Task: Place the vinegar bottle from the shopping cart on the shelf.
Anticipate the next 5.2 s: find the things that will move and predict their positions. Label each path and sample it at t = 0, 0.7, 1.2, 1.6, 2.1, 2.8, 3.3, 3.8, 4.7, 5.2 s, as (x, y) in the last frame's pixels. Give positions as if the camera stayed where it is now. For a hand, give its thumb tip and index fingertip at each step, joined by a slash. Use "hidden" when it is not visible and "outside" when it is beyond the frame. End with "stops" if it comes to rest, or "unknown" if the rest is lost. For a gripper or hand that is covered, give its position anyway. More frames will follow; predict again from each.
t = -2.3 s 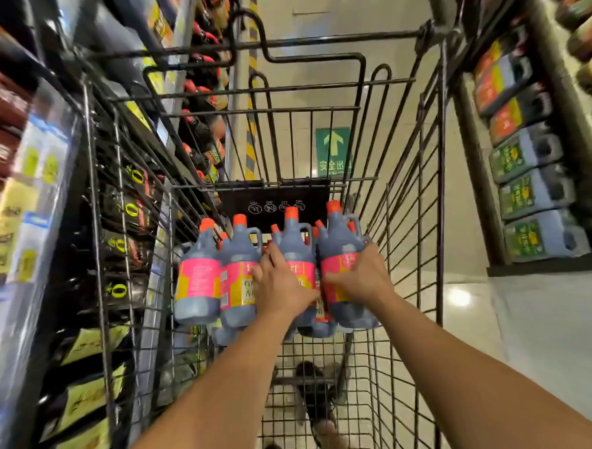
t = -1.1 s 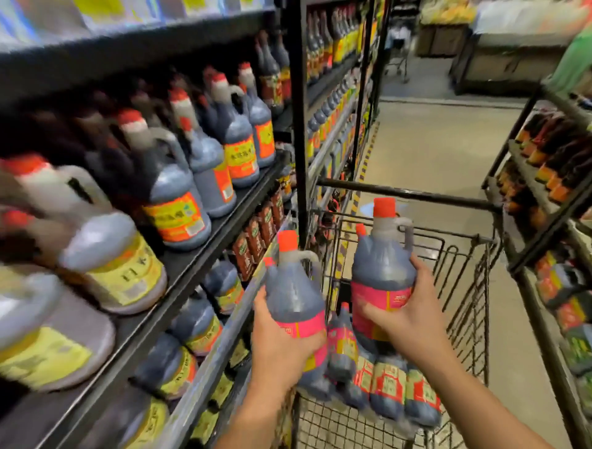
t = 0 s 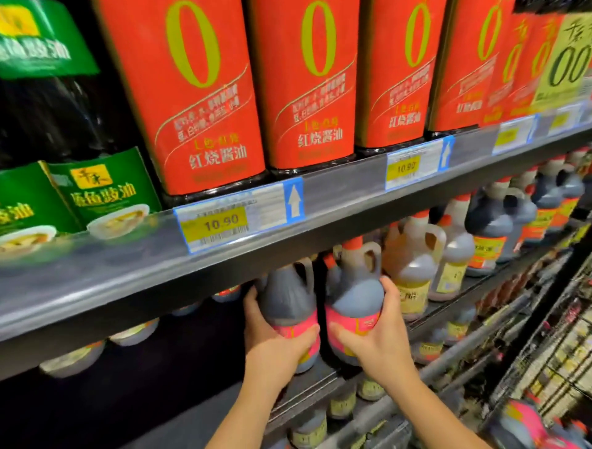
dark vinegar jug with pink label: (290, 315) (278, 296) (282, 292) (267, 266) stops
dark vinegar jug with pink label: (354, 305) (321, 272) (320, 272) (325, 263) stops
dark vinegar jug with pink label: (518, 424) (518, 424) (518, 424) (518, 424) (518, 424) (518, 424) (522, 421) (512, 421) outside (567, 366)
dark vinegar jug with pink label: (564, 438) (564, 438) (564, 438) (564, 438) (564, 438) (564, 438) outside outside outside outside
left hand: (322, 326)/(264, 278) (306, 281)/(286, 244) (308, 280)/(273, 254) (308, 323)/(266, 297) (510, 388)/(491, 353) outside/(540, 423) (538, 443)/(520, 409) outside/(507, 402) outside/(559, 425) outside/(562, 342)
right hand: (329, 325)/(370, 274) (309, 285)/(344, 253) (311, 285)/(344, 257) (345, 291)/(354, 273) (552, 378)/(561, 361) (568, 447)/outside (551, 443)/outside outside outside outside

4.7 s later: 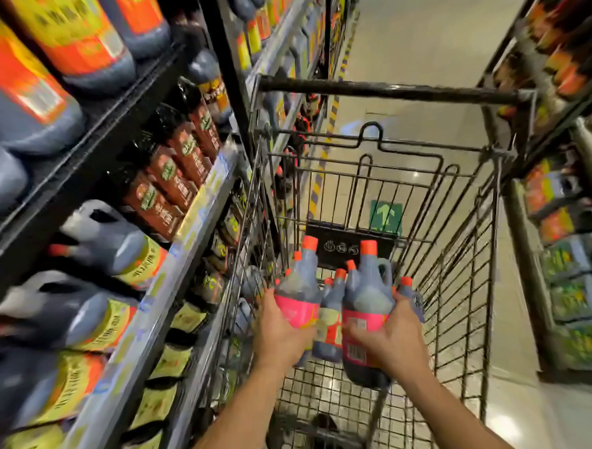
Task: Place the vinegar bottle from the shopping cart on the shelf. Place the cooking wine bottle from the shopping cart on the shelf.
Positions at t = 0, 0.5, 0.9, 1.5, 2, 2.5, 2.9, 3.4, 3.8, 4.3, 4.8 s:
dark vinegar jug with pink label: (298, 301) (122, 351) hidden hidden hidden outside hidden hidden hidden hidden hidden
dark vinegar jug with pink label: (368, 315) (294, 360) hidden hidden hidden outside outside outside stops
left hand: (326, 326)/(282, 289) outside/(27, 350) unknown
right hand: (347, 322)/(378, 303) (222, 443)/(307, 322) unknown

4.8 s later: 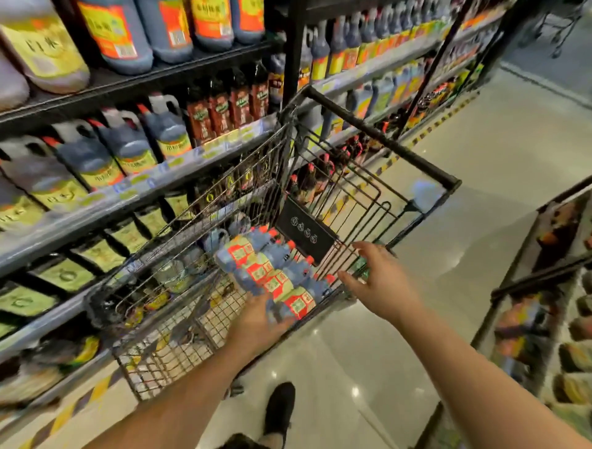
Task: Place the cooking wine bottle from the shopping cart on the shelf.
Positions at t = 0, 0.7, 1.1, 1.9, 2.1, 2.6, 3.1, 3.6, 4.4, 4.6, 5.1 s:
black wire shopping cart: (273, 264) (269, 260) (262, 263) (209, 319) (193, 329) (154, 359) (160, 351) stops
left hand: (298, 313)/(281, 303) (304, 310)/(295, 324) (300, 318)/(290, 330) (226, 409)/(217, 417) (195, 442)/(187, 447) outside outside outside outside outside outside
right hand: (339, 271)/(353, 242) (334, 282)/(340, 274) (332, 292)/(342, 281) (265, 372)/(294, 353) (236, 400)/(268, 373) outside/(218, 423) (119, 422)/(178, 403) (34, 361)/(80, 358) outside outside outside

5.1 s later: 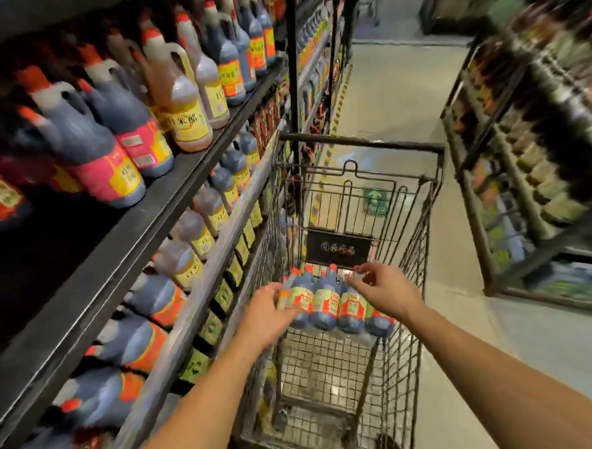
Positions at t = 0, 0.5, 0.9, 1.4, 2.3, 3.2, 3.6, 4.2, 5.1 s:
dark jug with cream and red label: (301, 298) (301, 298) (301, 298) (304, 292) (292, 295) (280, 270) (211, 223) outside outside
dark jug with cream and red label: (352, 305) (352, 305) (352, 305) (353, 301) (342, 303) (330, 256) (289, 199) (78, 205) (14, 191)
left hand: (298, 302)/(282, 285) (310, 312)/(302, 293) (311, 304)/(301, 293) (318, 296)/(294, 290) (307, 302)/(289, 301) (296, 291)/(276, 271) (246, 261)/(206, 232) (60, 261)/outside (32, 245)/outside
right hand: (345, 274)/(355, 272) (360, 315)/(370, 312) (356, 306)/(374, 299) (337, 296)/(370, 282) (333, 309)/(349, 285) (316, 265)/(337, 244) (273, 228)/(296, 190) (76, 247)/(82, 175) (38, 218)/(50, 181)

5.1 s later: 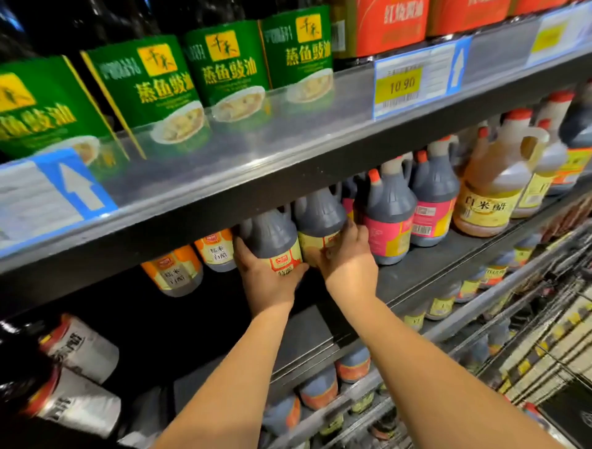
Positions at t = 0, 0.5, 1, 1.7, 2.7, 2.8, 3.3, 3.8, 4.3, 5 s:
dark jug with cream and red label: outside outside outside outside (528, 448) (522, 447) outside (510, 432) (491, 381) (290, 304)
dark jug with cream and red label: outside outside outside outside outside outside outside outside outside (390, 299)
left hand: (309, 267)/(239, 236) (304, 250)/(241, 220) (306, 266)/(243, 245) (577, 427)/(529, 366) outside/(503, 423) outside/(497, 419) outside/(489, 430) outside/(495, 410) outside/(465, 339) (333, 327)/(267, 277)
right hand: (322, 247)/(343, 221) (325, 229)/(329, 216) (313, 245)/(339, 228) outside outside outside outside outside outside (347, 321)/(407, 273)

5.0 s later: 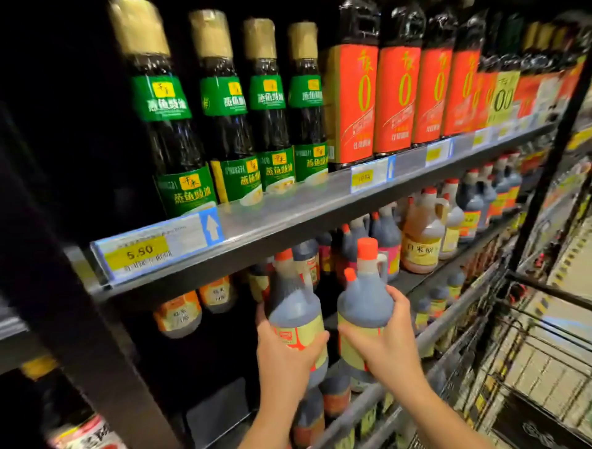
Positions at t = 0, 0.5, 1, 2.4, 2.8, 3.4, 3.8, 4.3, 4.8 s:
dark jug with cream and red label: (296, 319) (286, 296) (293, 287) stops
dark jug with cream and red label: (365, 312) (341, 284) (331, 270) (325, 286) stops
clear jug with orange label: outside outside outside outside outside outside outside outside (495, 448)
left hand: (328, 335)/(274, 302) (314, 314)/(264, 288) (314, 307)/(272, 282) (431, 398)/(410, 364) outside/(455, 417) outside outside outside outside/(500, 424)
right hand: (339, 328)/(375, 288) (318, 298)/(356, 264) (320, 285)/(352, 256) (470, 405)/(506, 376) outside outside outside outside outside

